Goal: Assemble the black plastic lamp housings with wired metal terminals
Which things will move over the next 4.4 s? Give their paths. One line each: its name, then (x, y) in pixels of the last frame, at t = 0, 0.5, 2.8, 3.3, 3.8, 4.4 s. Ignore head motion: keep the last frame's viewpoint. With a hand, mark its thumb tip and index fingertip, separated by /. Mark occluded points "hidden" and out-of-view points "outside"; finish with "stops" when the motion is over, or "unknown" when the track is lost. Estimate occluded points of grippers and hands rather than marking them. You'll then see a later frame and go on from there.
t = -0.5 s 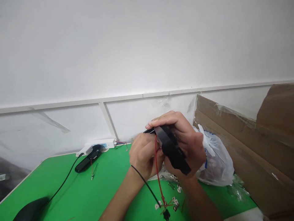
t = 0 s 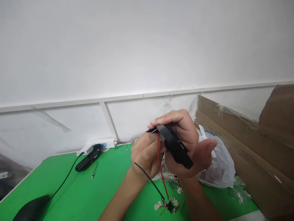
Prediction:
black plastic lamp housing with red and black wires: (173, 144) (172, 138) outside outside outside (123, 153)
right hand: (216, 140)/(161, 127) (207, 134)/(165, 121) unknown

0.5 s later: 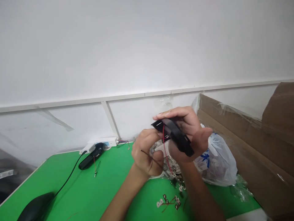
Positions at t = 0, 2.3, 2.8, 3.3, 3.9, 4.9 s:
black plastic lamp housing with red and black wires: (175, 134) outside outside outside (125, 151) (138, 144)
left hand: (158, 152)/(161, 137) outside outside outside (128, 156)/(126, 153) (140, 155)/(136, 147)

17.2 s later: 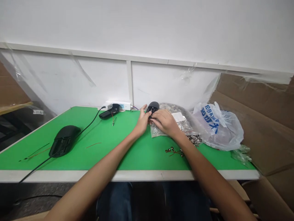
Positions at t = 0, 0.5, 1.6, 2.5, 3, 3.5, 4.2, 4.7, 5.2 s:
black plastic lamp housing with red and black wires: (153, 109) (149, 114) (159, 122) (165, 127) (165, 127) stops
left hand: (152, 112)/(149, 106) (145, 106)/(150, 111) (155, 101)/(157, 113) (176, 106)/(172, 111) (178, 107)/(173, 112) (177, 107)/(174, 112) (179, 107)/(173, 112) stops
right hand: (152, 119)/(150, 119) (150, 118)/(150, 116) (163, 101)/(161, 112) (179, 101)/(173, 109) stops

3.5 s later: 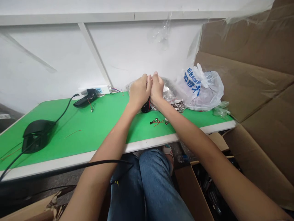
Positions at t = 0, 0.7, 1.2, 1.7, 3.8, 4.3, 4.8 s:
black plastic lamp housing with red and black wires: (147, 103) (148, 104) (147, 104) (147, 103) (141, 84) (136, 84) (136, 84)
left hand: (152, 76)/(151, 83) (153, 74)/(150, 84) (151, 76)/(150, 85) (151, 74)/(149, 86) (127, 80)/(139, 81) (122, 78)/(134, 80) (122, 78)/(135, 82)

